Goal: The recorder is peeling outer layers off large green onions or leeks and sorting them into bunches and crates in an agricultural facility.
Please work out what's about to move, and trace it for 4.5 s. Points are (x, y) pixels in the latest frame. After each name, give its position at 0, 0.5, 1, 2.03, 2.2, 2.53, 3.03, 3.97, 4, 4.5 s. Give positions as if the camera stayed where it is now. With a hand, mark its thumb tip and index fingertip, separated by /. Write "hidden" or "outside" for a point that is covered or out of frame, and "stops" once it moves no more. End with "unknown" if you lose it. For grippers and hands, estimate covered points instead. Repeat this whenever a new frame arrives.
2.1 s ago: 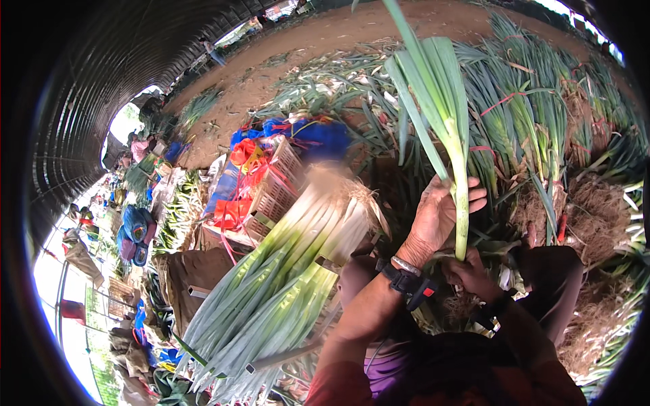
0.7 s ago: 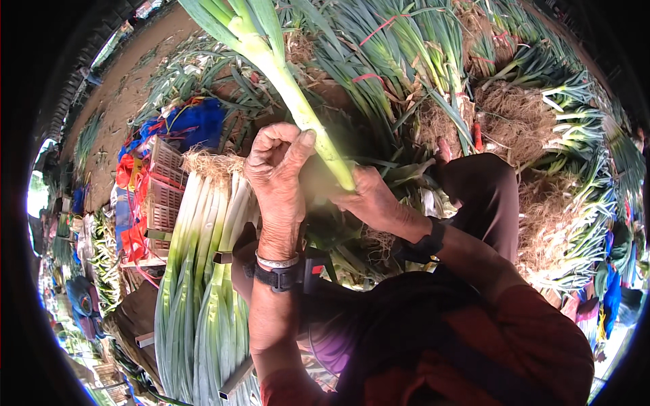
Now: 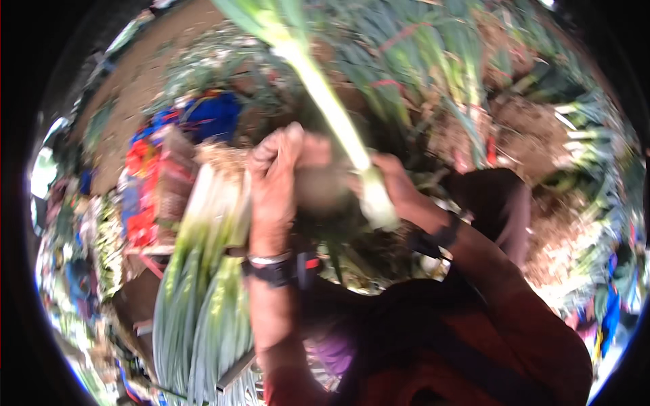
slender green onion with cut leaf tips: (307, 71) (256, 112) (265, 129) (223, 149) (249, 159) (267, 161) (276, 169) (268, 169) (268, 168) (236, 175)
left hand: (303, 145)/(315, 142) (249, 112)/(264, 108) (244, 120)/(260, 123) (183, 132)/(215, 103) (216, 125)/(241, 103) (240, 123)/(266, 95) (239, 123)/(264, 93) (235, 124)/(259, 94) (233, 122)/(256, 94) (192, 134)/(211, 112)
right hand: (350, 182)/(345, 175) (356, 182)/(347, 171) (395, 242)/(389, 233) (366, 186)/(357, 181) (325, 182)/(317, 177) (324, 197)/(309, 182) (324, 199)/(322, 190) (338, 201)/(347, 196) (344, 191)/(352, 185) (369, 209)/(358, 192)

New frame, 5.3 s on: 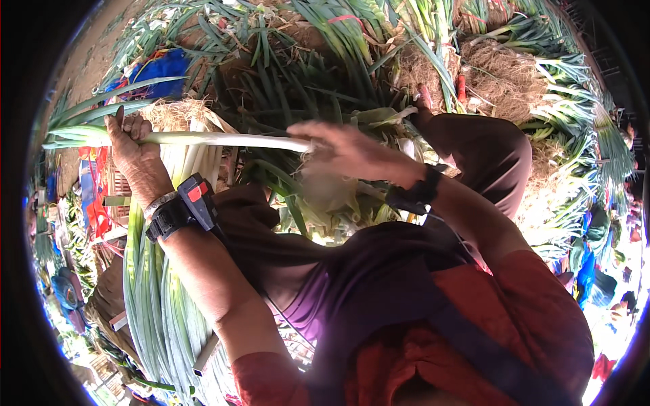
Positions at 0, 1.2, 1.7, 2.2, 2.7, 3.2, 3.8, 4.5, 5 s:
slender green onion with cut leaf tips: (160, 137) (153, 127) (313, 12) hidden hidden hidden hidden hidden hidden
thick green onion with long blue-green leaves: hidden hidden hidden hidden hidden hidden (341, 34) (291, 25) (260, 19)
left hand: (107, 117)/(124, 107) (121, 119)/(129, 103) (376, 34)/(358, 5) (353, 70)/(344, 68) (262, 77)/(258, 67) (286, 123)/(293, 99) (297, 111)/(298, 85) (259, 56)/(258, 49) (260, 53)/(258, 48)
right hand: (310, 170)/(297, 136) (378, 111)/(363, 83) (358, 179)/(354, 179) (579, 185)/(579, 186) (427, 50)/(427, 49) (370, 86)/(374, 89) (349, 89)/(346, 92) (337, 107)/(325, 114) (303, 134)/(305, 134)

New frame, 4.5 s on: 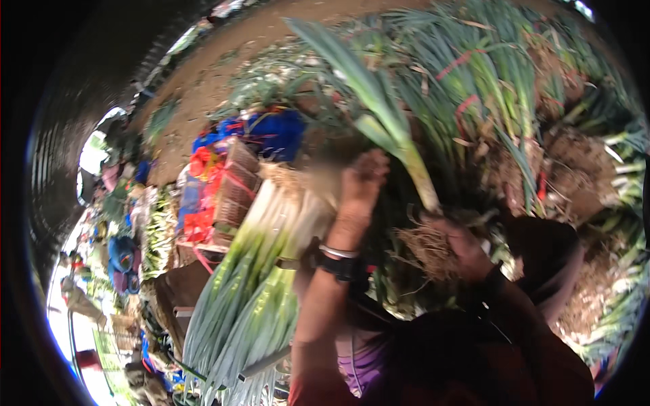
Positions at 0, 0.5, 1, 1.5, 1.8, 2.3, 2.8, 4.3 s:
thick green onion with long blue-green leaves: (402, 145) (380, 140) (344, 160) (370, 168) (384, 167) (390, 168) (307, 158) (300, 181)
left hand: (376, 164)/(375, 156) (378, 168)/(377, 162) (321, 138)/(331, 135) (370, 157)/(372, 151) (387, 163)/(389, 157) (388, 159)/(400, 156) (295, 149)/(314, 139) (273, 158)/(279, 145)
right hand: (429, 221)/(420, 224) (402, 240)/(403, 239) (398, 261)/(395, 258) (409, 201)/(409, 184) (413, 209)/(408, 191) (407, 204)/(399, 196) (413, 238)/(407, 225) (417, 273)/(410, 262)

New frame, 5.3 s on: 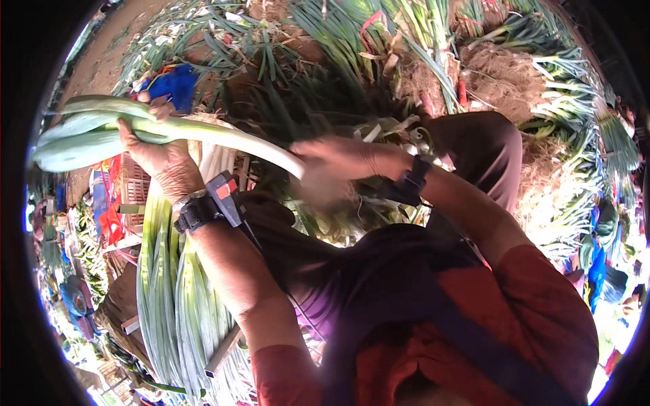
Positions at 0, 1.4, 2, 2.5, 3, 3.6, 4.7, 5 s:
thick green onion with long blue-green leaves: (173, 127) (169, 124) (167, 123) (179, 108) (180, 109) (164, 117) (172, 121) (174, 124)
left hand: (119, 123)/(137, 93) (139, 100)/(148, 105) (163, 92)/(171, 98) (170, 84)/(178, 92) (171, 89)/(172, 95) (148, 107)/(146, 94) (149, 100)/(144, 95) (155, 100)/(155, 104)
right hand: (309, 176)/(293, 153) (276, 172)/(273, 153) (292, 169)/(290, 155) (296, 169)/(294, 166) (292, 164)/(289, 163) (311, 149)/(310, 159) (292, 180)/(294, 163) (352, 199)/(342, 192)

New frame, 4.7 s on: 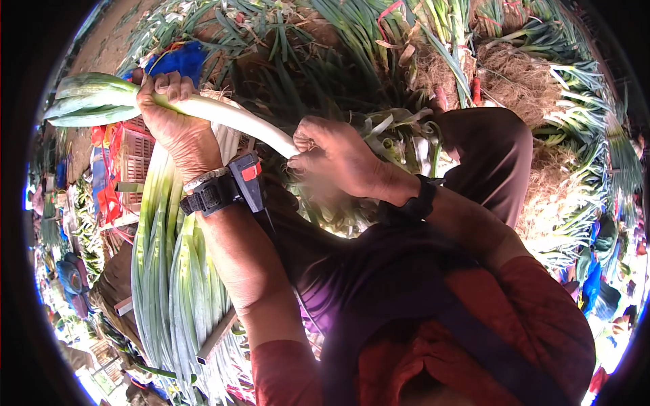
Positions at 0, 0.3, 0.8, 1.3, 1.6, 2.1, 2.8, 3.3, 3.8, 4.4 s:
thick green onion with long blue-green leaves: (173, 99) (175, 103) (200, 85) (204, 82) (239, 72) (265, 74) (243, 58) (132, 212) (162, 230) (171, 225)
left hand: (149, 77)/(145, 73) (156, 78)/(157, 82) (187, 57)/(187, 62) (204, 63)/(199, 59) (253, 61)/(244, 56) (281, 47)/(297, 59) (160, 80)/(229, 32) (111, 253)/(115, 232) (175, 244)/(160, 232) (176, 245)/(166, 231)
right hand: (298, 166)/(301, 148) (359, 189)/(349, 181) (317, 162)/(304, 136) (332, 156)/(314, 135) (242, 38)/(248, 25) (292, 20)/(291, 15) (330, 171)/(316, 161) (178, 122)/(163, 123) (200, 156)/(201, 157) (218, 134)/(211, 132)

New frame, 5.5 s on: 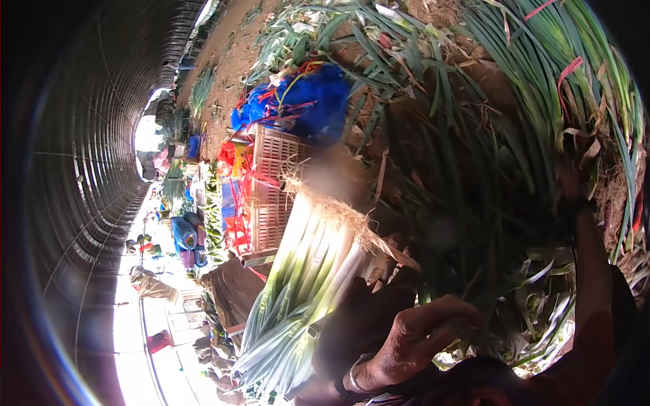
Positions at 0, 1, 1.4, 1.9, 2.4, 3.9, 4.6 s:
thick green onion with a wilted yellow leaf: hidden (536, 202) (441, 219) (362, 292) (374, 242) (375, 256) (442, 186)
left hand: (463, 324)/(478, 312) (442, 269)/(453, 253) (329, 265)/(375, 220) (311, 279)/(352, 233) (311, 270)/(343, 217) (311, 292)/(366, 254) (397, 238)/(372, 212)
right hand: (559, 160)/(561, 162) (506, 288)/(498, 262) (467, 349)/(478, 338) (443, 352)/(463, 322) (509, 315)/(517, 307) (475, 335)/(483, 325) (496, 364)/(499, 350)

